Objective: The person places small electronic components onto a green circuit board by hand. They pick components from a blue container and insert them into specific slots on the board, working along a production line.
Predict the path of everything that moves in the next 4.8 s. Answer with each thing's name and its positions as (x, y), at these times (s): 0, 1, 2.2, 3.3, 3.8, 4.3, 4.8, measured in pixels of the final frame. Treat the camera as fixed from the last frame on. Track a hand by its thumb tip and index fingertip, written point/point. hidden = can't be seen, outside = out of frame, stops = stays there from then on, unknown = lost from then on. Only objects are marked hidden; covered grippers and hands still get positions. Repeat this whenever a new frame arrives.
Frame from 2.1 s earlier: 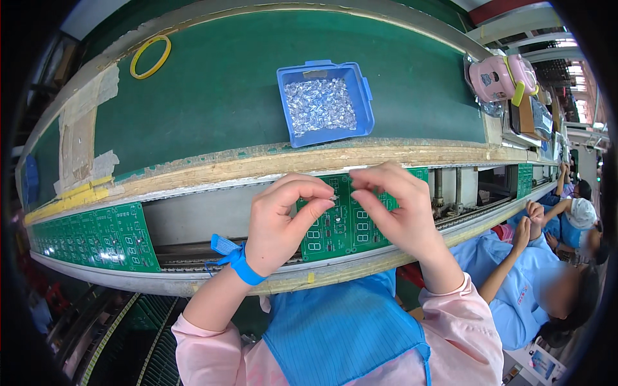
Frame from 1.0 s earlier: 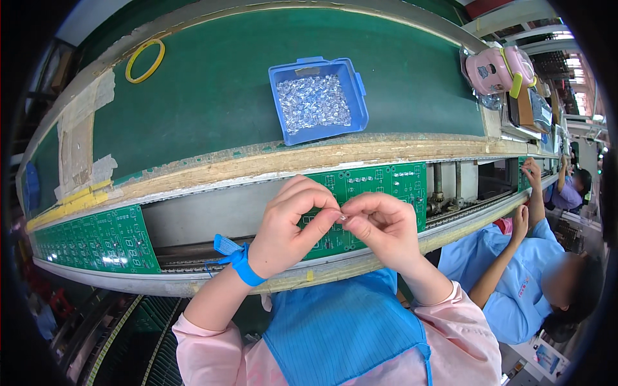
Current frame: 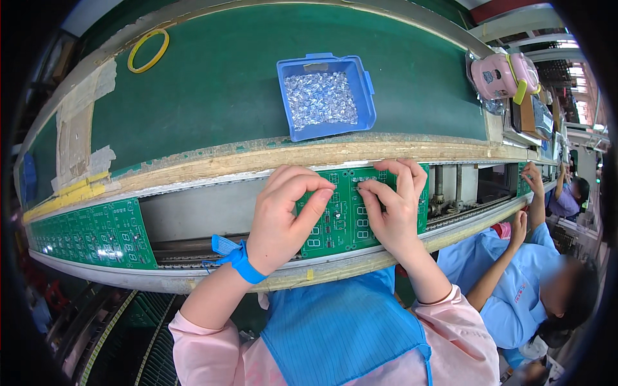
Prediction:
green circuit board: (365, 208) (365, 208) (380, 206) stops
small clear LED: hidden hidden hidden (360, 188) (362, 193) (357, 190) (345, 178)
left hand: (327, 195)/(327, 189) (327, 194)/(326, 189) (331, 201)/(339, 160) (310, 101)/(317, 90) (322, 179)/(329, 167) (311, 184)/(322, 178) (314, 188)/(321, 181)
right hand: (365, 190)/(365, 185) (366, 192)/(366, 186) (387, 179)/(389, 169) (363, 187)/(356, 178) (366, 199)/(364, 190) (361, 195)/(363, 187) (353, 181)/(356, 175)

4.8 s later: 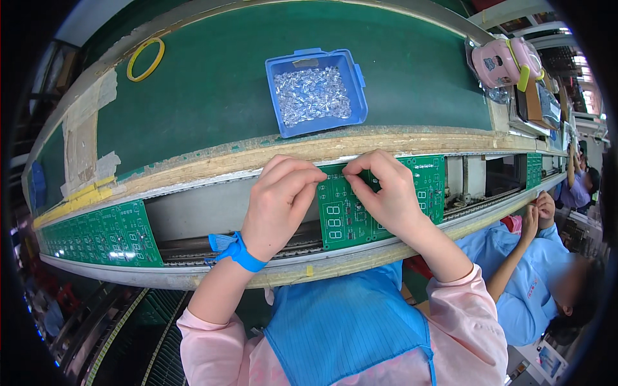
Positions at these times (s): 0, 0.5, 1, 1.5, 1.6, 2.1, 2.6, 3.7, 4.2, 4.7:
green circuit board: (384, 201) (384, 201) (384, 201) (384, 201) (384, 201) (384, 201) (412, 195) (527, 177) stops
green circuit board: (122, 235) (122, 235) (122, 235) (122, 235) (122, 235) (122, 235) (122, 235) (122, 235) (129, 235) (238, 215)
left hand: (311, 185)/(318, 177) (311, 181)/(316, 174) (321, 184)/(324, 169) (316, 183)/(318, 174) (318, 183)/(322, 174) (314, 197)/(313, 164) (338, 151)/(329, 135) (300, 104)/(297, 92) (154, 219)/(135, 218) (296, 233)/(276, 216)
right hand: (351, 176)/(353, 170) (347, 183)/(345, 173) (348, 178)/(347, 163) (356, 122)/(355, 106) (340, 111)/(338, 97) (321, 113)/(322, 107) (396, 157)/(382, 146) (451, 352)/(432, 357) outside outside

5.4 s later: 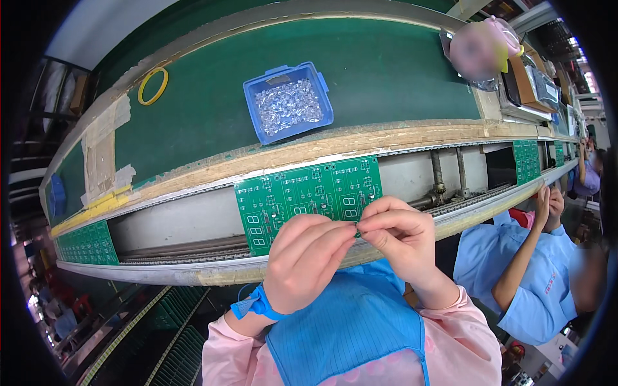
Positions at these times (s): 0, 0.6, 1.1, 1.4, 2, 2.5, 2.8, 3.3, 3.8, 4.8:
small clear LED: (357, 230) (356, 241) (382, 194) (361, 166) (360, 167) (358, 169) (356, 168) (353, 168) (350, 170) hidden
left hand: (348, 242)/(349, 228) (350, 251)/(349, 241) (335, 199)/(338, 183) (280, 119)/(286, 114) (286, 111)/(284, 108) (325, 166)/(328, 157) (324, 174)/(328, 166) (324, 176)/(326, 171) (322, 178)/(322, 169) (289, 118)/(288, 111)
right hand: (362, 235)/(355, 227) (356, 247)/(353, 244) (380, 197)/(378, 192) (366, 167)/(365, 164) (365, 170)/(365, 165) (365, 173)/(364, 168) (367, 177)/(363, 168) (363, 178)/(362, 169) (359, 178)/(358, 170) (364, 177)/(360, 169)

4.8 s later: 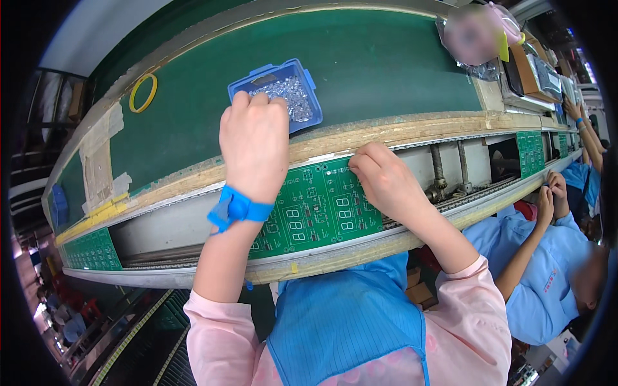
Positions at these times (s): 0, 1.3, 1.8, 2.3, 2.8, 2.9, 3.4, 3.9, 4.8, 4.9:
left hand: (280, 117)/(278, 110) (334, 212)/(343, 197) (341, 215)/(345, 199) (344, 216)/(347, 199) (344, 216)/(348, 200) (342, 215)/(346, 199) (325, 192)/(329, 181) (317, 194)/(318, 187) (320, 184)/(321, 180) (322, 183)/(322, 179)
right hand: (360, 175)/(356, 166) (366, 170)/(362, 165) (372, 171)/(365, 164) (373, 168)/(364, 162) (377, 174)/(364, 164) (374, 173)/(364, 163) (303, 112)/(303, 106) (294, 112)/(290, 103) (368, 165)/(365, 159) (368, 164)/(365, 158)

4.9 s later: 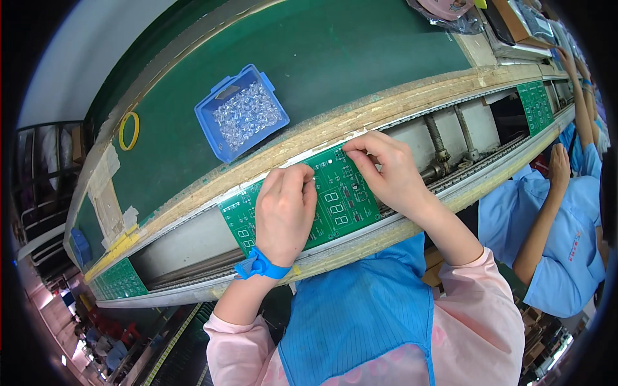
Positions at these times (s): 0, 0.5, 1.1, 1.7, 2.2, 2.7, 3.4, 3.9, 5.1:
small clear LED: (344, 150) (354, 158) (335, 161) (330, 161) (327, 162) hidden hidden hidden hidden
small clear LED: hidden hidden hidden hidden hidden (293, 187) (277, 190) (280, 186) (276, 185)
left hand: (309, 182)/(308, 178) (254, 133)/(249, 127) (249, 118)/(245, 116) (297, 173)/(290, 170) (303, 179)/(298, 175) (289, 191)/(287, 182) (273, 194)/(271, 188) (275, 194)/(273, 187) (255, 155)/(255, 145)
right hand: (352, 153)/(349, 147) (357, 158)/(350, 154) (344, 166)/(335, 152) (343, 163)/(323, 148) (339, 164)/(318, 151) (292, 117)/(279, 110) (264, 119)/(257, 114) (322, 148)/(320, 144) (345, 159)/(339, 154)

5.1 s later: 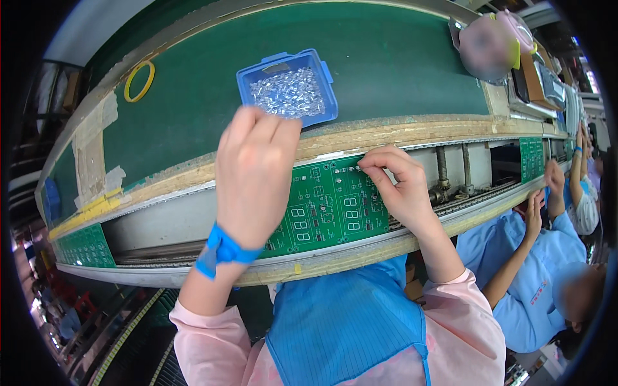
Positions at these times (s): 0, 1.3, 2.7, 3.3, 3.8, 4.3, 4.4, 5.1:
green circuit board: (312, 207) (312, 207) (315, 206) (353, 200) stops
small clear LED: hidden hidden (289, 212) (325, 193) (327, 184) (326, 181) (325, 180) (329, 176)
small clear LED: hidden hidden hidden hidden (307, 114) (348, 170) stops
left hand: (287, 141)/(291, 132) (284, 109)/(288, 109) (279, 218)/(285, 212) (319, 198)/(321, 187) (319, 190)/(322, 179) (318, 184)/(322, 175) (317, 183)/(323, 173) (322, 178)/(326, 170)
right hand: (368, 168)/(363, 162) (357, 173)/(338, 145) (353, 152)/(340, 121) (304, 114)/(304, 111) (322, 119)/(316, 113) (360, 173)/(357, 169) stops

